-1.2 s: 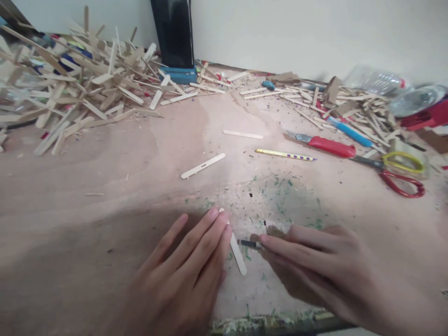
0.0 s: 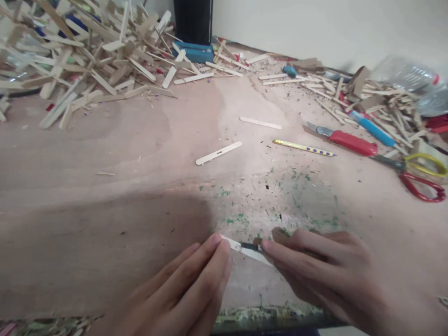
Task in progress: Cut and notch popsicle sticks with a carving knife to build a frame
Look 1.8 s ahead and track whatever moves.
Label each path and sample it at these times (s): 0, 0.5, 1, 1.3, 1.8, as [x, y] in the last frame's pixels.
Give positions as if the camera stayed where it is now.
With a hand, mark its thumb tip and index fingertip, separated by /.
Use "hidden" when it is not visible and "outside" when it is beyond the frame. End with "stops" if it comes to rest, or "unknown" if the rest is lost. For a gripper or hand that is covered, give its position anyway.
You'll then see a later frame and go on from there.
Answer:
left hand: [211, 296]/[232, 262] [216, 304]/[231, 262] [216, 302]/[238, 267] [215, 298]/[232, 263] [216, 304]/[230, 263]
right hand: [290, 263]/[260, 248] [288, 265]/[258, 251] [284, 263]/[256, 248] [281, 263]/[256, 248] [279, 263]/[258, 247]

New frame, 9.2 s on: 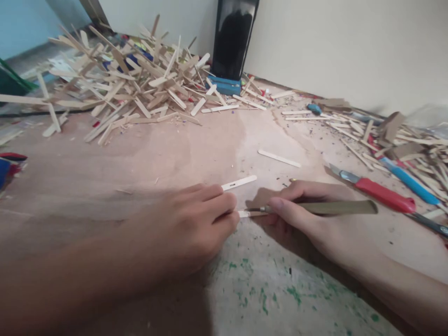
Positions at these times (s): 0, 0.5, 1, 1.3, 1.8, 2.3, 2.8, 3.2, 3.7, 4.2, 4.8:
wooden-handled carving knife: [315, 208] [311, 203] [314, 203] [308, 197] [309, 195] [311, 200] [305, 197] [308, 197] [316, 211] [316, 213] [309, 207]
left hand: [226, 212]/[236, 222] [222, 214]/[229, 228] [222, 220]/[226, 229] [215, 226]/[225, 230] [217, 229]/[218, 241] [214, 229]/[223, 235] [215, 235]/[220, 239] [214, 234]/[214, 245] [218, 230]/[212, 246] [221, 234]/[218, 241] [223, 229]/[221, 237]
right hand: [264, 196]/[271, 216] [260, 188]/[271, 221] [259, 188]/[272, 223] [262, 187]/[274, 220] [267, 183]/[280, 220] [263, 184]/[277, 222] [263, 186]/[280, 225] [262, 180]/[282, 223] [258, 189]/[277, 231] [268, 190]/[284, 235] [343, 155]/[274, 206]

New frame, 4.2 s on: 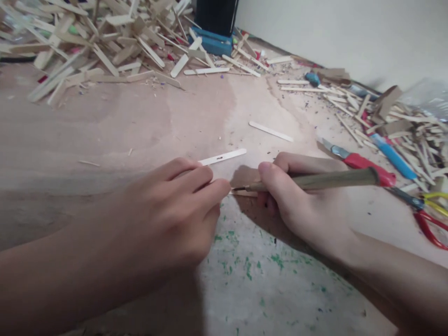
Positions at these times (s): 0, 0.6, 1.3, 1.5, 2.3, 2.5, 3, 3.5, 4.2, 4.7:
wooden-handled carving knife: [308, 182] [303, 168] [292, 151] [289, 156] [283, 166] [286, 174] [276, 176] [277, 173] [263, 166] [269, 165]
left hand: [206, 207]/[205, 216] [209, 201]/[208, 211] [213, 202]/[206, 214] [215, 200]/[203, 215] [210, 193]/[206, 212] [207, 197]/[207, 212] [215, 202]/[208, 211] [213, 203]/[207, 213] [212, 197]/[204, 214] [212, 202]/[205, 217]
right hand: [259, 161]/[272, 206] [354, 94]/[264, 173] unknown

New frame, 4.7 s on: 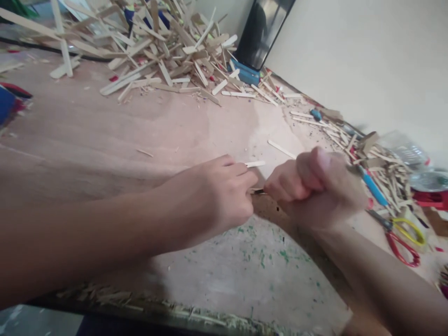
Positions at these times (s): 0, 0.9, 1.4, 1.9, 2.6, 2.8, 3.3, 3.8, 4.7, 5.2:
wooden popsicle stick: [255, 191] [255, 192] [254, 192] [256, 193] [255, 192] [256, 192] [250, 184] stops
wooden-handled carving knife: [309, 177] [321, 179] [314, 179] [318, 179] [313, 172] [321, 167] [341, 168] [332, 169] [319, 172] [321, 171]
left hand: [236, 202]/[229, 214] [235, 198]/[237, 205] [237, 197]/[233, 208] [240, 195]/[232, 208] [242, 194]/[233, 208] [235, 192]/[232, 209] [239, 180]/[241, 190] [236, 180]/[240, 187] [228, 181]/[242, 192] unknown
right hand: [302, 176]/[321, 210] [349, 132]/[326, 192] [313, 146]/[320, 190] [297, 178]/[324, 203] [324, 125]/[320, 174] [337, 116]/[323, 171] [358, 115]/[341, 176] [335, 114]/[334, 179] [314, 96]/[322, 185] [292, 84]/[326, 177]

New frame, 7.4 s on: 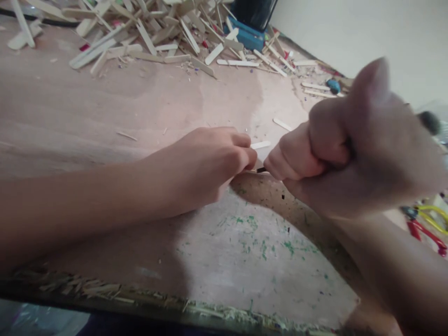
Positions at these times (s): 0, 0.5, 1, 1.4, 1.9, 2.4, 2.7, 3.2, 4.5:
wooden popsicle stick: [253, 172] [253, 172] [253, 171] [254, 172] [256, 174] [257, 179] [259, 181] [257, 189] [252, 189]
wooden-handled carving knife: [347, 146] [354, 147] [339, 148] [348, 148] [372, 143] [390, 133] [352, 140] [339, 138] [321, 196]
left hand: [232, 167]/[238, 181] [226, 167]/[240, 178] [233, 167]/[242, 179] [231, 166]/[240, 178] [234, 170]/[245, 180] [242, 171]/[238, 184] [242, 170]/[238, 186] [243, 177]/[241, 193] [235, 171]/[226, 195]

